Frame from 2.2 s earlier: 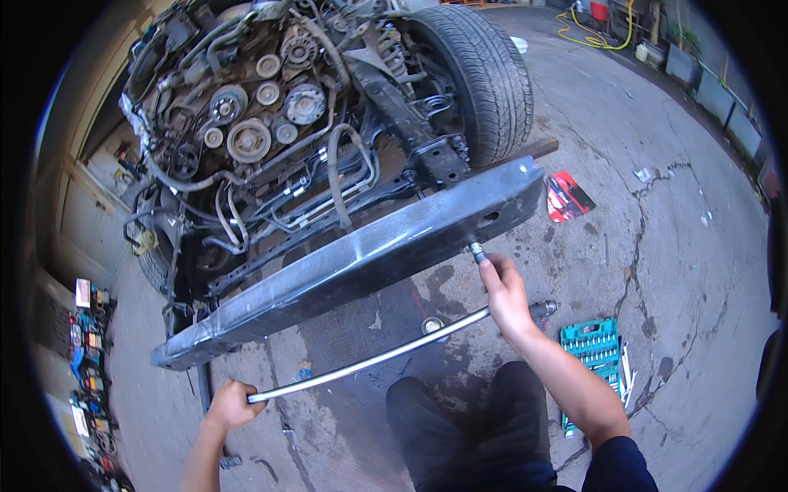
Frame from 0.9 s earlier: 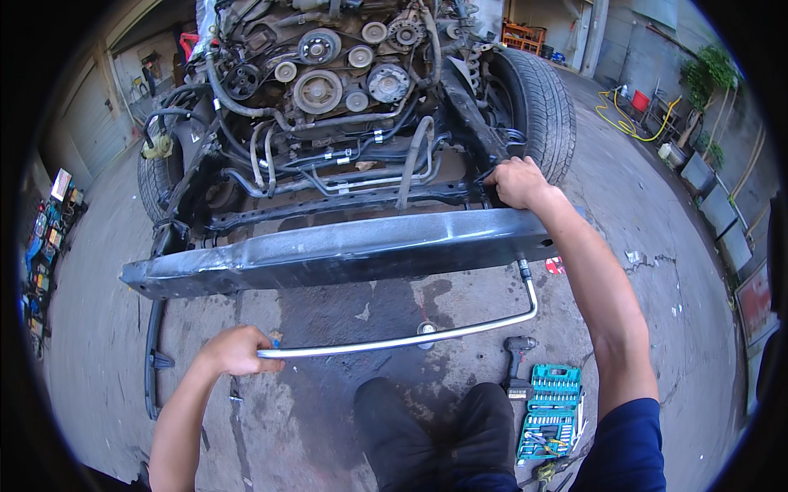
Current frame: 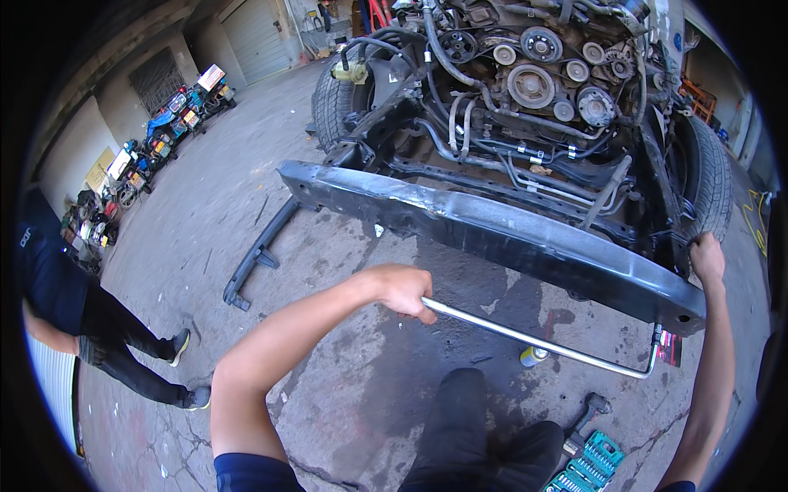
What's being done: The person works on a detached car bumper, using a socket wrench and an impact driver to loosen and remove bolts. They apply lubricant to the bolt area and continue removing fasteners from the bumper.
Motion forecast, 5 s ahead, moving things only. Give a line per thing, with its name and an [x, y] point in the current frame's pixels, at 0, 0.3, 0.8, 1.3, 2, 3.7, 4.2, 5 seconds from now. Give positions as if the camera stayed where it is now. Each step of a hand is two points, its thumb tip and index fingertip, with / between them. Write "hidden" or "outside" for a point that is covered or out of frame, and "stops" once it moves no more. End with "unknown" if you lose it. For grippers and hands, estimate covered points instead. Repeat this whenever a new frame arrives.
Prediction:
long L-shaped steel wrench bar: [536, 342] [537, 342] [526, 342] [529, 345] [526, 355] [664, 378] [678, 356] hidden
chrome socket with adapter: [656, 333] [656, 333] [656, 333] [657, 338] [658, 344] [650, 330] [638, 318] [648, 332]
left hand: [431, 322]/[412, 315] [432, 322]/[409, 316] [431, 320]/[411, 315] [422, 315]/[406, 307] [414, 333]/[407, 327] unknown
right hand: [698, 245]/[696, 242] [700, 245]/[699, 241] [658, 356]/[668, 344] [661, 340]/[650, 323] [662, 362]/[653, 356] [643, 337]/[632, 332] [633, 319]/[629, 309] [646, 333]/[638, 326]

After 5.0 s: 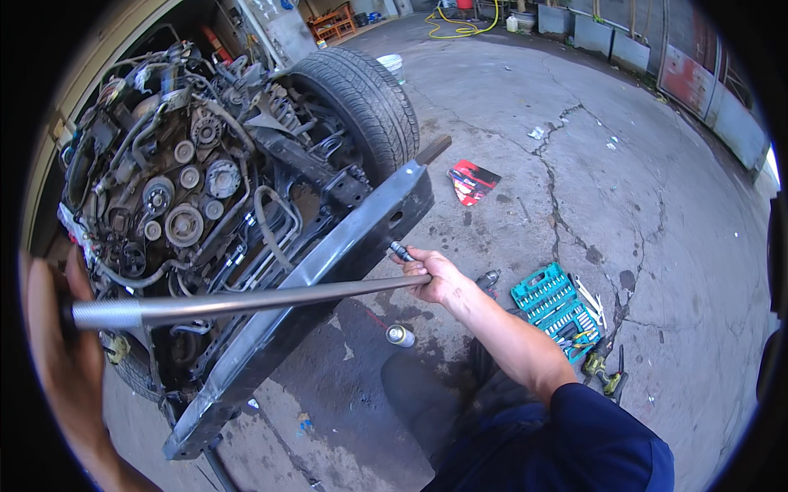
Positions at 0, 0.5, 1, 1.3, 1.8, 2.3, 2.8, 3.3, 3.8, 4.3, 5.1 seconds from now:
long L-shaped steel wrench bar: [265, 299] [389, 348] [380, 352] [379, 353] [414, 383] [357, 441] [386, 435] [413, 439] stops
black cordless impact driver: [488, 284] [488, 284] [488, 284] [488, 284] [488, 284] [490, 291] [499, 282] [442, 284] stops
left hand: [64, 308]/[48, 284] [368, 401]/[362, 401] [351, 411]/[344, 414] [339, 420]/[334, 424] [389, 420]/[378, 431] [381, 463]/[394, 476] [426, 463]/[425, 467] [386, 257]/[404, 251] [394, 245]/[411, 242] stops
right hand: [408, 247]/[394, 257] [409, 249]/[410, 255] [411, 247]/[410, 260] [409, 246]/[409, 258] [457, 283]/[456, 296] [488, 308]/[501, 295] [490, 294]/[489, 289] [432, 299]/[435, 289] [435, 298]/[434, 286] [433, 299]/[426, 284] [429, 296]/[426, 286]

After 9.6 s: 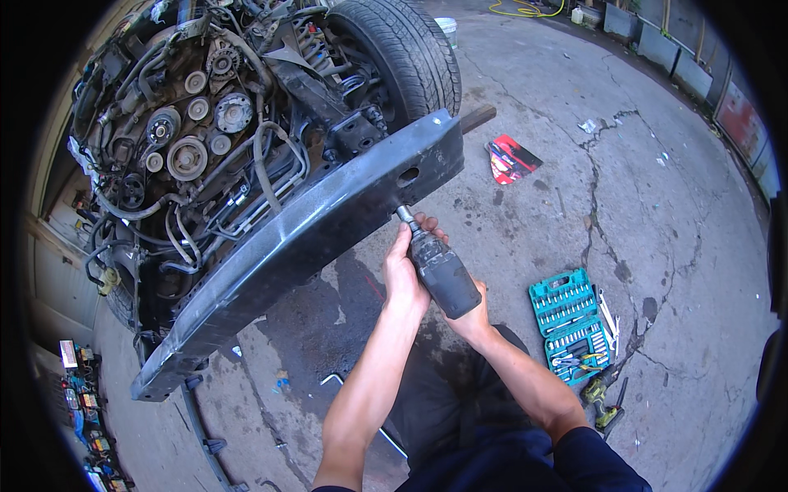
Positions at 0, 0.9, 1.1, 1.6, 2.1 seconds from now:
black cordless impact driver: [445, 277] [476, 328] [495, 347] [461, 293] [455, 275]
chrome socket with adapter: [405, 215] [431, 267] [466, 302] [411, 219] [408, 213]
left hand: [401, 224]/[422, 216] [441, 286]/[457, 277] [470, 320]/[486, 306] [416, 239]/[439, 233] [408, 223]/[429, 218]
right hand: [434, 292]/[438, 274] [455, 329]/[455, 314] [468, 338]/[471, 322] [445, 303]/[448, 295] [445, 293]/[445, 285]

